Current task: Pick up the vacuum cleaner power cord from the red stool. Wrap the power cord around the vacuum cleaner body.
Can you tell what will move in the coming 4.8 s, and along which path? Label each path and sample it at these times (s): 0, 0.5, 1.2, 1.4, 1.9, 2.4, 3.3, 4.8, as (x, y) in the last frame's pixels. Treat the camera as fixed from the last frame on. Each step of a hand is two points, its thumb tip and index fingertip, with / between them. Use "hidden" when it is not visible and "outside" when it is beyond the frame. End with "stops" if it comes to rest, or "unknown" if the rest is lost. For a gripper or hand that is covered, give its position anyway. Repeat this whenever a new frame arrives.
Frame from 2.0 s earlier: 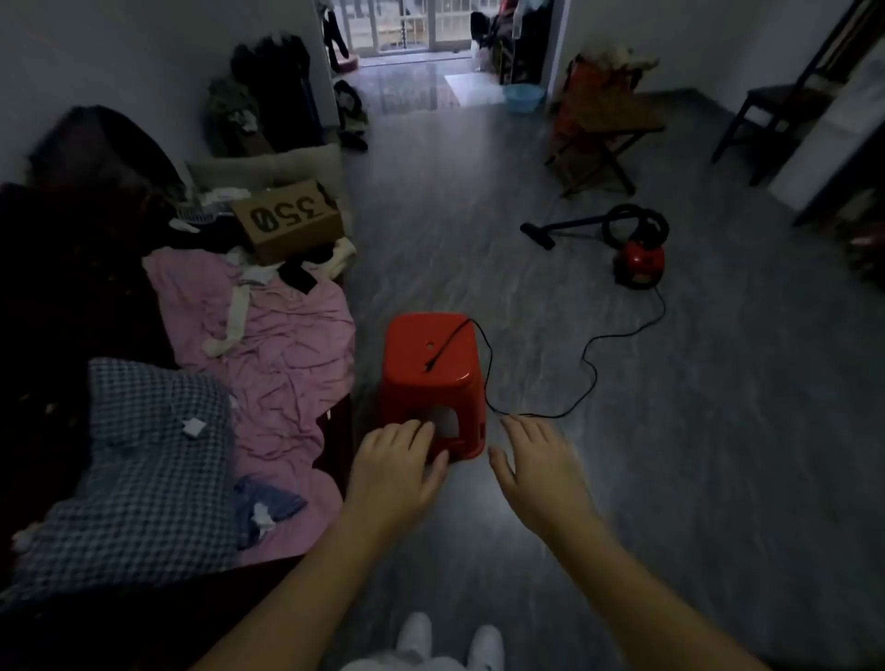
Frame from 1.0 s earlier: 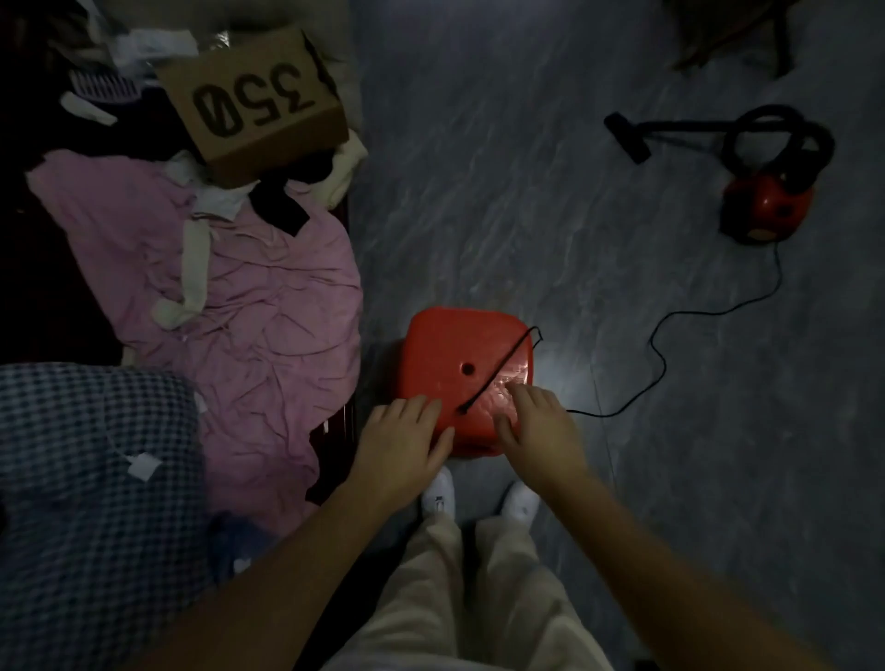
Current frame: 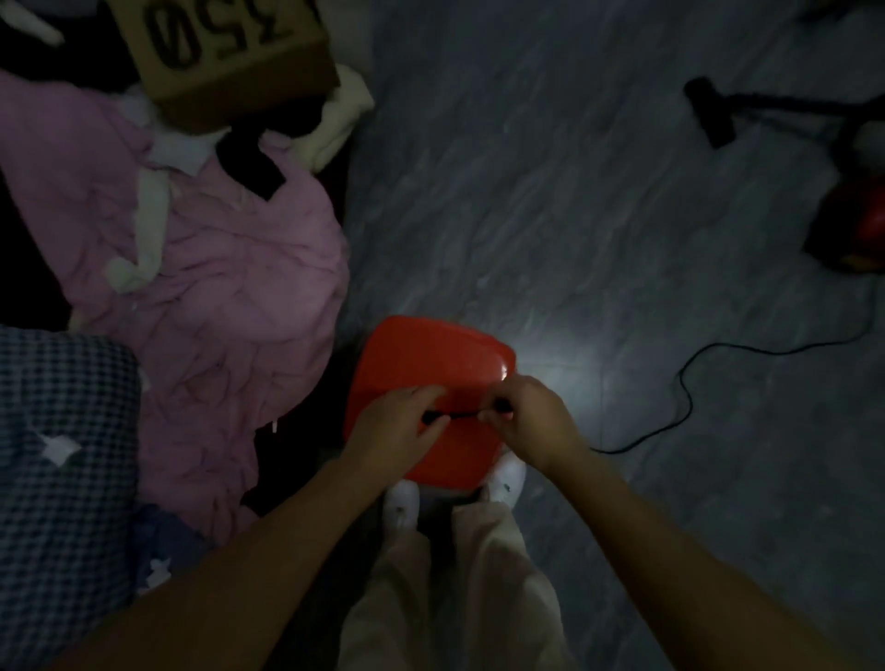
black vacuum power cord: (636, 443) (732, 435) (762, 532) (852, 579) outside outside outside outside
left hand: (451, 418)/(448, 394) (700, 454)/(707, 442) unknown
right hand: (484, 416)/(485, 415) (805, 433)/(805, 442) unknown

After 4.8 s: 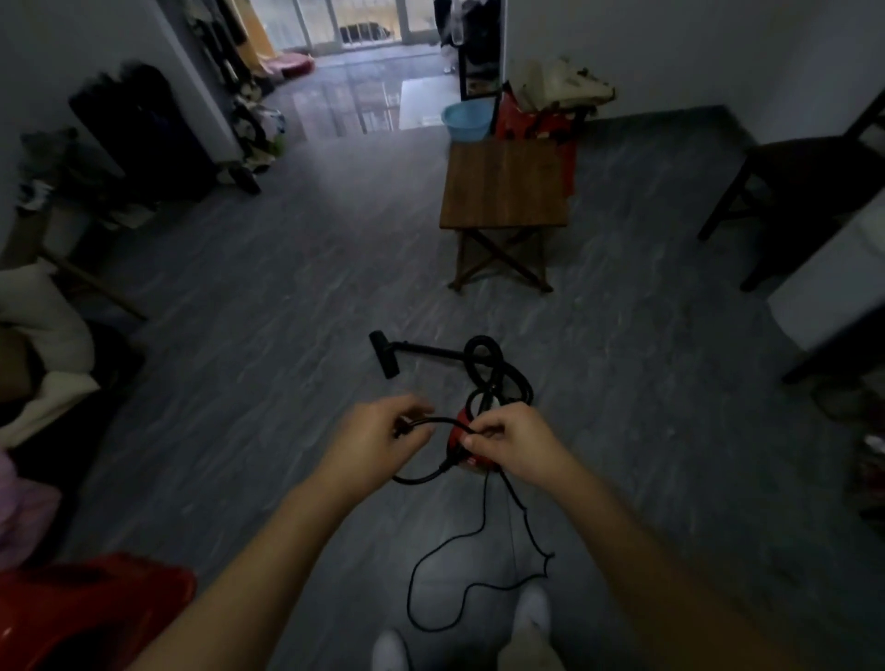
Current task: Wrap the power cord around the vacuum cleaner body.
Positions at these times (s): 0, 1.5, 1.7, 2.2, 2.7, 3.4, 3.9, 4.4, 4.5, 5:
black vacuum power cord: (523, 512) (409, 560) (418, 575) (443, 539) (447, 538) (459, 528) (449, 527) (441, 522) (439, 511) (431, 508)
left hand: (434, 425)/(433, 406) (370, 526)/(376, 527) (385, 514)/(390, 515) (413, 484)/(417, 485) (402, 469)/(406, 465) (416, 481)/(418, 478) (425, 499)/(428, 477) (425, 492)/(424, 492) (420, 484)/(421, 485) (413, 482)/(416, 479)
right hand: (459, 439)/(461, 440) (412, 571)/(412, 570) (424, 550)/(422, 549) (444, 496)/(443, 494) (445, 496)/(446, 496) (460, 488)/(460, 482) (447, 498)/(444, 492) (444, 492)/(441, 491) (448, 492)/(443, 492) (448, 499)/(446, 496)

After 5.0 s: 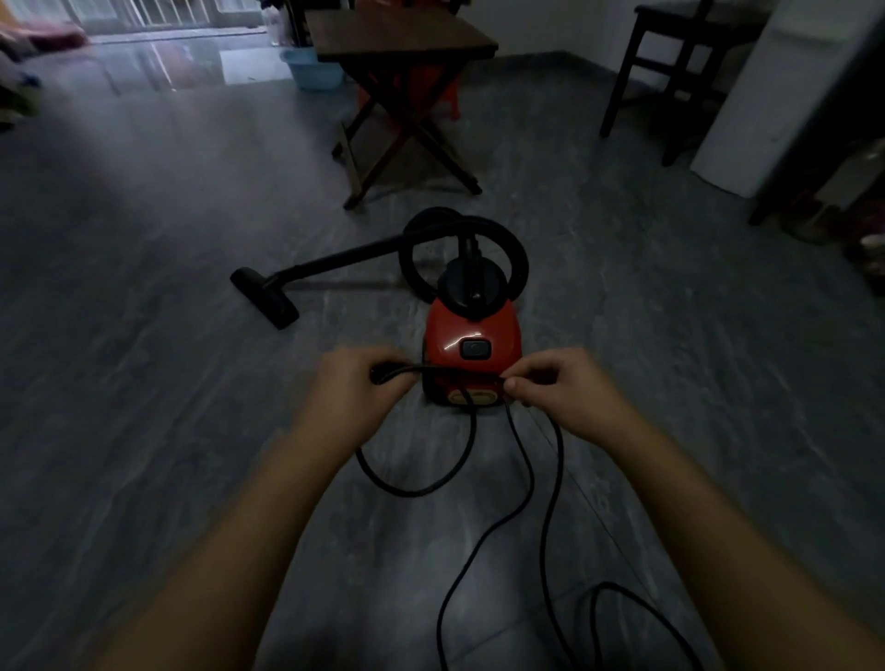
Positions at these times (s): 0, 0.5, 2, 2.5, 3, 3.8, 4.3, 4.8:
black vacuum power cord: (473, 422) (509, 421) (514, 443) (530, 457) (527, 428) (533, 435) (520, 427) (535, 425)
left hand: (413, 374)/(418, 367) (434, 360)/(438, 358) (441, 392)/(448, 379) (445, 410)/(452, 398) (422, 357)/(430, 357) (430, 381)/(438, 367) (423, 366)/(430, 363) (422, 371)/(431, 336)
right hand: (506, 383)/(499, 380) (532, 378)/(529, 381) (507, 401)/(503, 380) (504, 391)/(488, 380) (517, 355)/(507, 369) (519, 379)/(495, 346) (513, 365)/(513, 366) (526, 362)/(513, 350)

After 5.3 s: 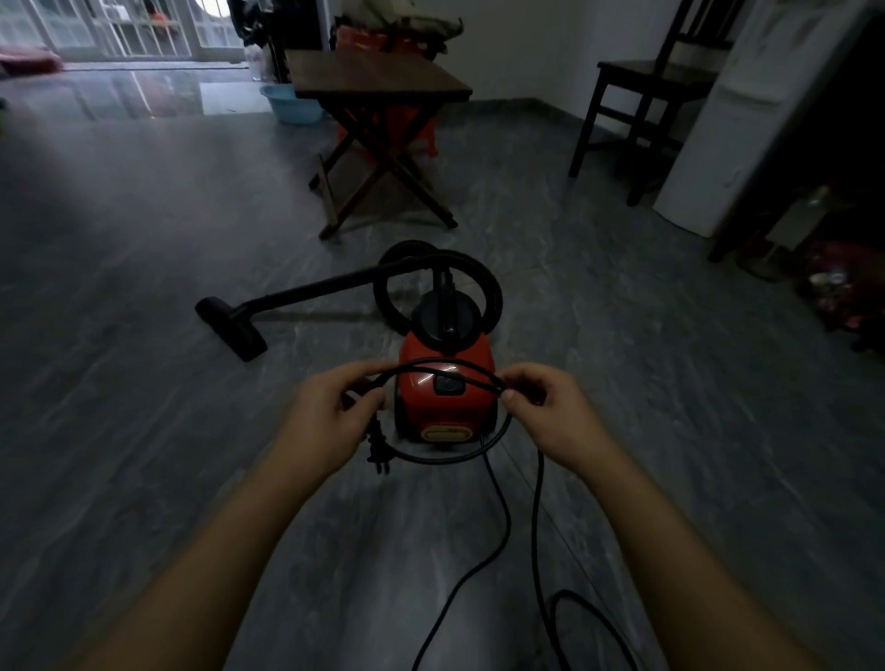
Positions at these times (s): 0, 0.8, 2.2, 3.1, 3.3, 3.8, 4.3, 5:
black vacuum power cord: (487, 448) (481, 448) (476, 456) (477, 455) (475, 450) (458, 429) (455, 435) (444, 436)
left hand: (378, 391)/(395, 363) (386, 404)/(393, 389) (385, 387)/(396, 380) (404, 418)/(403, 389) (393, 399)/(398, 398) (363, 362)/(371, 362) stops
right hand: (502, 394)/(489, 380) (496, 388)/(489, 376) (475, 378)/(457, 396) (444, 401)/(438, 401) (445, 388)/(437, 388) (464, 384)/(444, 390) (459, 392)/(442, 404) (447, 413)/(429, 428)

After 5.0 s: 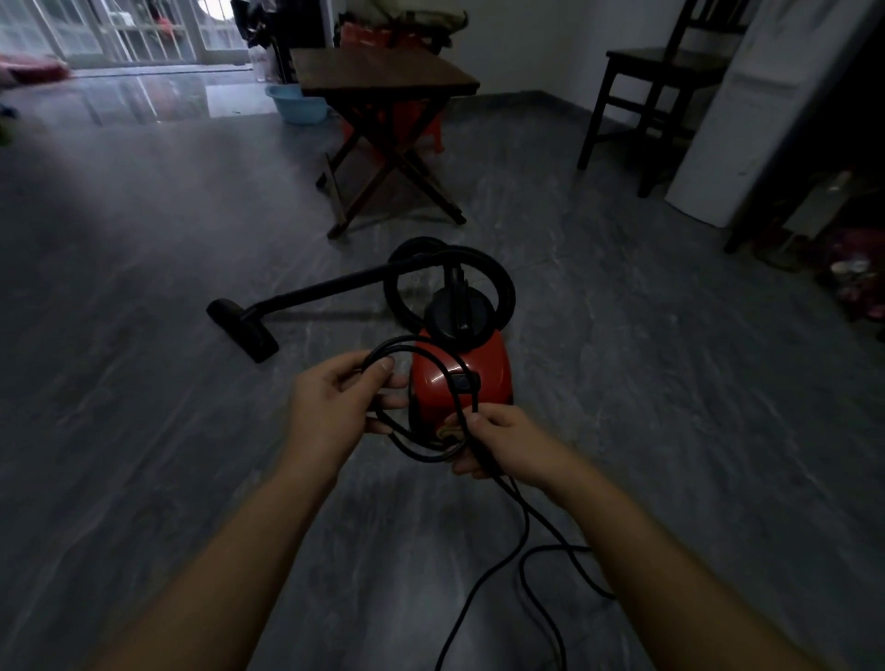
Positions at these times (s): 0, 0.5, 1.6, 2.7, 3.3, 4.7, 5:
black vacuum power cord: (465, 436) (476, 423) (503, 462) (488, 441) (506, 456) (517, 458) (486, 433)
left hand: (386, 360)/(395, 359) (385, 369)/(393, 374) (421, 404)/(409, 363) (418, 410)/(413, 392) (437, 427)/(437, 414) (444, 399)/(451, 395) (411, 373)/(416, 371)
right hand: (466, 412)/(447, 427) (481, 389)/(482, 376) (480, 404)/(466, 408) (490, 392)/(475, 390) (482, 396)/(474, 390) (500, 385)/(490, 394) (514, 393)/(499, 388)

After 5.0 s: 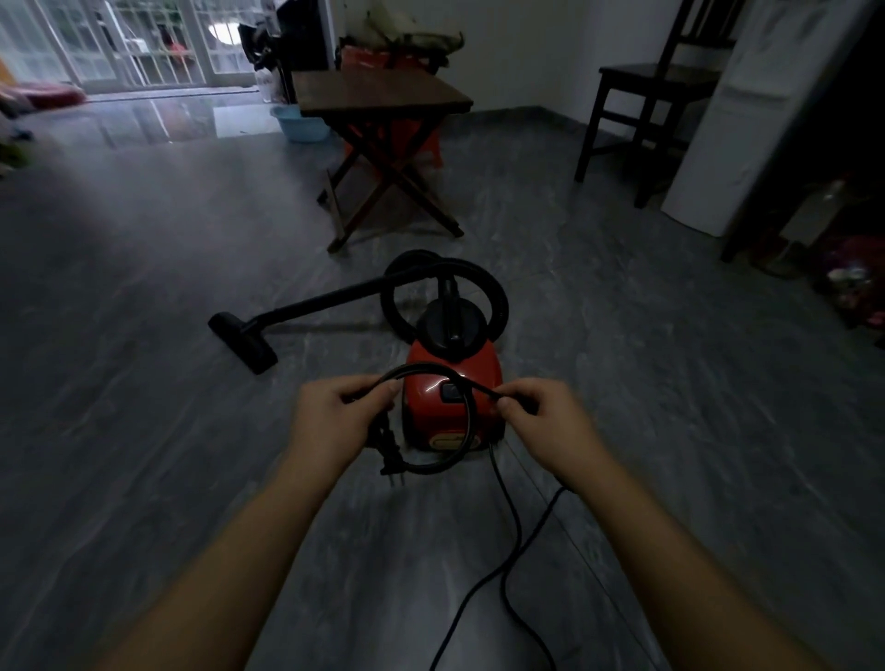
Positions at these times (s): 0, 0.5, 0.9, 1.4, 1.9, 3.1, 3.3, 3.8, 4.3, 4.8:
black vacuum power cord: (467, 440) (456, 426) (466, 435) (490, 452) (446, 405) (426, 422) (425, 421) (440, 432) (452, 466) (455, 450)
left hand: (394, 382)/(399, 380) (374, 373)/(381, 373) (386, 382)/(397, 386) (414, 425)/(422, 401) (368, 382)/(374, 372) (390, 391)/(393, 387) (391, 392)/(396, 387) (403, 417)/(400, 414) (391, 410)/(398, 398) (378, 402)/(387, 407)
right hand: (495, 401)/(482, 396) (468, 392)/(453, 398) (460, 399)/(455, 391) (477, 398)/(464, 383) (489, 393)/(474, 392) (435, 411)/(450, 406) (431, 409)/(443, 417) (456, 410)/(456, 385) (451, 440)/(445, 417) (454, 410)/(471, 382)

